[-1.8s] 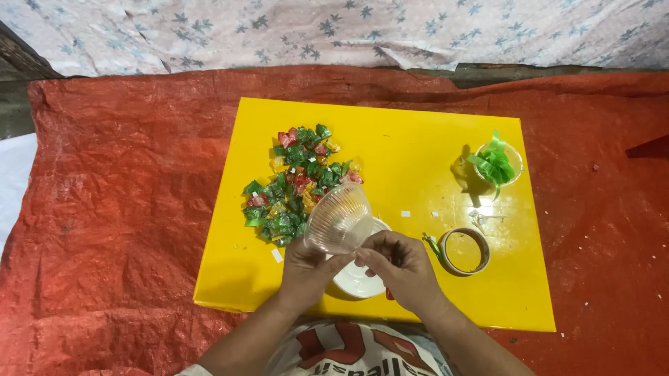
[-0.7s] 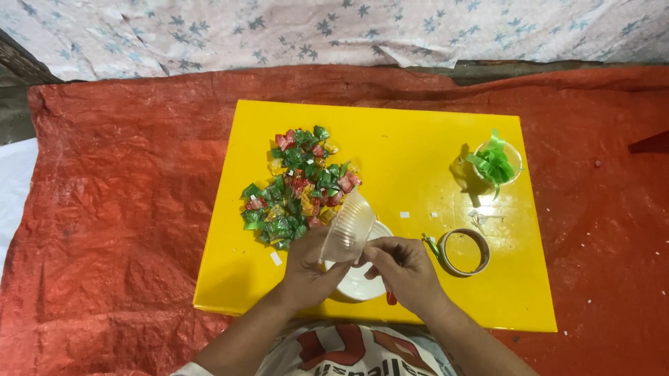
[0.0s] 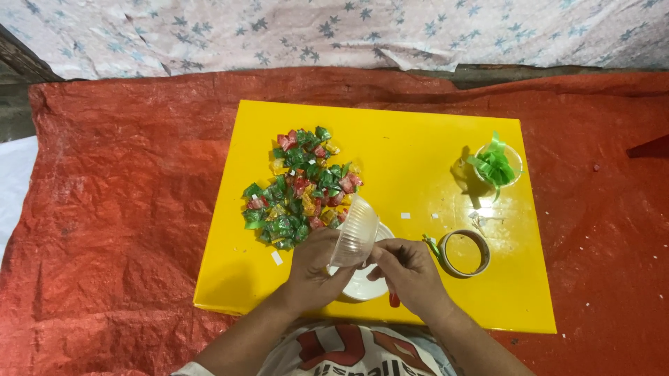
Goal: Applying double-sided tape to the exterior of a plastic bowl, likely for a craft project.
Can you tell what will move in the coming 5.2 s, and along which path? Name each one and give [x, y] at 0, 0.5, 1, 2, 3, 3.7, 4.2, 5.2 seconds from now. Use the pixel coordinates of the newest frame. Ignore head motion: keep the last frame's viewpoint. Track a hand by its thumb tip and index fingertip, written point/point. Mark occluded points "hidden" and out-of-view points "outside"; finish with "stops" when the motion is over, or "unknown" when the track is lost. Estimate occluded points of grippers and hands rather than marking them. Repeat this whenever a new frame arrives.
clear ribbed plastic bowl: [354, 233] [357, 235] [357, 237] [355, 232] [343, 217] [352, 222] [352, 224] [362, 232]
left hand: [360, 260]/[364, 256] [364, 259]/[371, 255] [357, 267]/[362, 256] [364, 266]/[364, 256] [351, 250]/[352, 238] [356, 251]/[357, 239] [346, 245]/[351, 237] [357, 249]/[353, 235]
right hand: [372, 246]/[356, 254] [374, 250]/[359, 260] [377, 252]/[361, 258] [379, 253]/[381, 253] [383, 241]/[381, 247] [371, 248]/[373, 239] [500, 217]/[486, 206] [490, 233]/[495, 235]

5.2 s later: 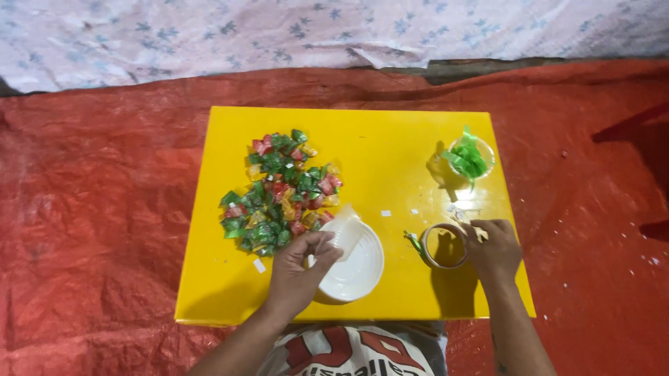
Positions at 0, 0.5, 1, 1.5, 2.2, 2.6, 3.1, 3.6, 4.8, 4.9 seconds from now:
clear ribbed plastic bowl: [341, 234] [318, 230] [327, 275] [309, 300] [312, 288] [312, 284] [310, 282] [310, 279] [331, 272] [336, 270]
left hand: [337, 252]/[333, 237] [340, 256]/[334, 256] [341, 285]/[335, 276] [326, 294]/[326, 292] [322, 267]/[326, 264] [321, 259]/[327, 255] [321, 256]/[328, 252] [323, 250]/[327, 247] [311, 247]/[325, 234] [321, 250]/[332, 233]
right hand: [467, 225]/[472, 226] [367, 256]/[366, 250] [350, 268]/[347, 263] [347, 289]/[343, 292] [351, 280]/[338, 283] [349, 274]/[337, 278] [348, 282]/[338, 287] [346, 279]/[337, 285] [356, 239]/[354, 241] [358, 239]/[356, 238]

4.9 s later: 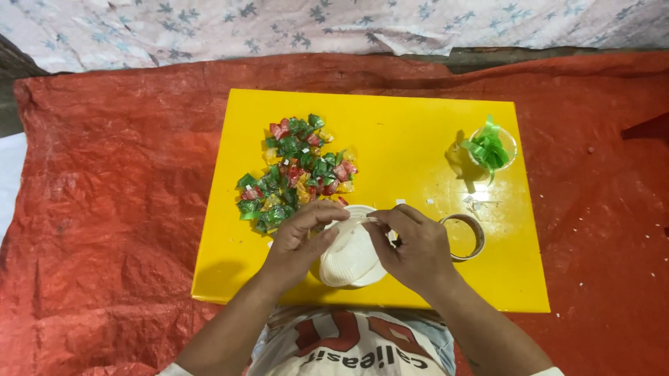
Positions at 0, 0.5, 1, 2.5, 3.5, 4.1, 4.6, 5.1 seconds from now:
clear ribbed plastic bowl: [350, 252] [368, 249] [331, 224] [356, 250] [355, 242] [349, 241] [347, 243] [340, 240]
red thread snips: hidden hidden [366, 298] [402, 230] [409, 229] [385, 247] [386, 243] [380, 236]
left hand: [336, 231]/[347, 215] [360, 237]/[374, 226] [317, 198]/[325, 191] [343, 236]/[361, 224] [343, 226]/[357, 220] [338, 226]/[351, 211] [351, 229]/[351, 217] [347, 227]/[347, 225]
right hand: [373, 221]/[372, 221] [378, 230]/[381, 222] [346, 304]/[345, 309] [368, 232]/[363, 224] [379, 221]/[375, 212] [362, 231]/[354, 222] [359, 238]/[353, 232] [351, 244]/[344, 239]

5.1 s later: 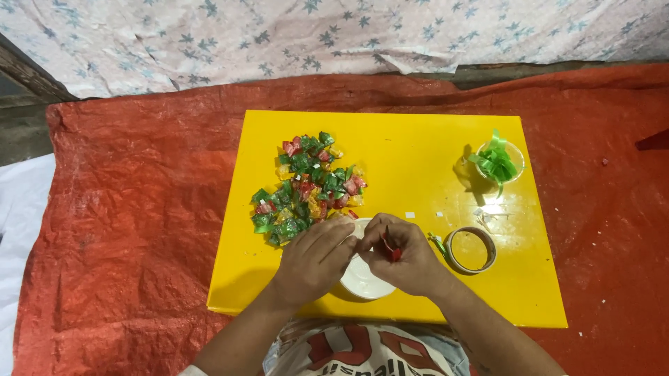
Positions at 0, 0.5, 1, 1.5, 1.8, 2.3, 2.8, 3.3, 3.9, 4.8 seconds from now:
clear ribbed plastic bowl: [353, 252] [358, 253] [349, 254] [342, 264] [343, 267] [350, 249] [346, 247] [353, 241] [354, 237] [372, 238]
red thread snips: [392, 249] [397, 253] [386, 263] [386, 263] [394, 253] [407, 257] [378, 265] [382, 256] [383, 257] [399, 240]
left hand: [360, 239]/[360, 237] [359, 247]/[358, 241] [353, 241]/[350, 239] [355, 256]/[354, 247] [358, 255]/[357, 247] [353, 241]/[349, 237] [346, 232]/[351, 229] [342, 230]/[350, 228] [346, 229]/[348, 227] [373, 223]/[375, 214]
right hand: [364, 256]/[357, 250] [373, 259]/[368, 249] [372, 258]/[357, 248] [364, 264]/[354, 259] [366, 253]/[358, 259] [379, 243]/[374, 247] [372, 251]/[361, 247] [374, 242]/[362, 236] [367, 252]/[364, 234] [397, 218]/[387, 215]

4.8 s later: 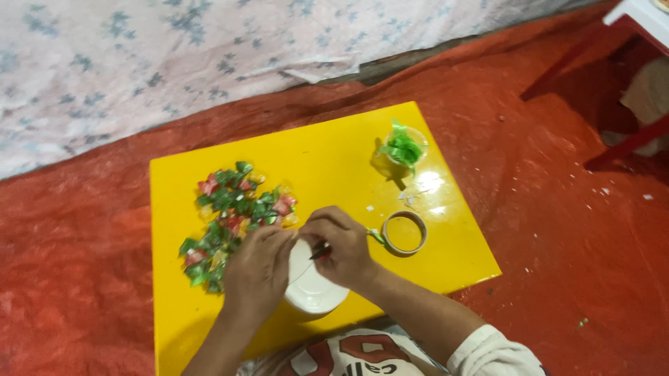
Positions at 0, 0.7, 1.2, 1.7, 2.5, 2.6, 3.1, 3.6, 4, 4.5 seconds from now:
clear ribbed plastic bowl: [296, 257] [272, 261] [268, 250] [294, 260] [296, 279] [296, 279] [296, 281] [296, 283] [295, 272] [259, 258]
red thread snips: [321, 251] [362, 216] [430, 208] [345, 250] [340, 260] [340, 260] [340, 260] [340, 258] [341, 254] [325, 279]
left hand: [294, 242]/[294, 232] [254, 243]/[260, 239] [254, 243]/[259, 231] [269, 256]/[276, 245] [280, 267]/[285, 265] [281, 268]/[285, 265] [281, 269]/[284, 267] [282, 268]/[285, 267] [287, 267]/[286, 245] [268, 262]/[260, 252]
right hand: [313, 230]/[303, 231] [342, 204]/[342, 212] [421, 206]/[422, 204] [312, 246]/[305, 233] [305, 259]/[297, 254] [305, 260]/[298, 255] [305, 259]/[298, 259] [306, 257]/[298, 256] [308, 253]/[301, 246] [286, 270]/[285, 264]

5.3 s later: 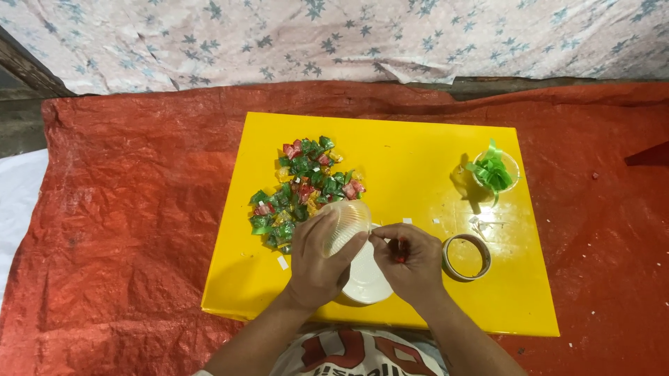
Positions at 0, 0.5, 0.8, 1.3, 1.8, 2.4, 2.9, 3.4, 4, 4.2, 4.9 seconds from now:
clear ribbed plastic bowl: [344, 229] [353, 236] [353, 235] [351, 241] [353, 248] [348, 263] [352, 246] [345, 255] [355, 243] [357, 247] [355, 249]
red thread snips: [399, 253] [399, 258] [398, 259] [413, 240] [424, 226] [397, 242] [394, 251] [409, 247] [395, 259] [400, 260] [407, 256]
left hand: [350, 254]/[369, 234] [345, 241]/[354, 223] [352, 256]/[358, 238] [362, 246]/[366, 231] [320, 230]/[331, 218] [351, 241]/[355, 232] [350, 236]/[352, 230] [332, 229]/[336, 227] [352, 245]/[353, 243] [358, 250]/[357, 247] [319, 229]/[321, 231]
right hand: [377, 236]/[373, 235] [369, 242]/[374, 233] [369, 241]/[371, 233] [377, 228]/[378, 227] [411, 205]/[408, 218] [366, 246]/[362, 237] [376, 228]/[375, 243] [382, 232]/[375, 238] [380, 235]/[378, 251] [386, 238]/[382, 254] [374, 250]/[377, 233]

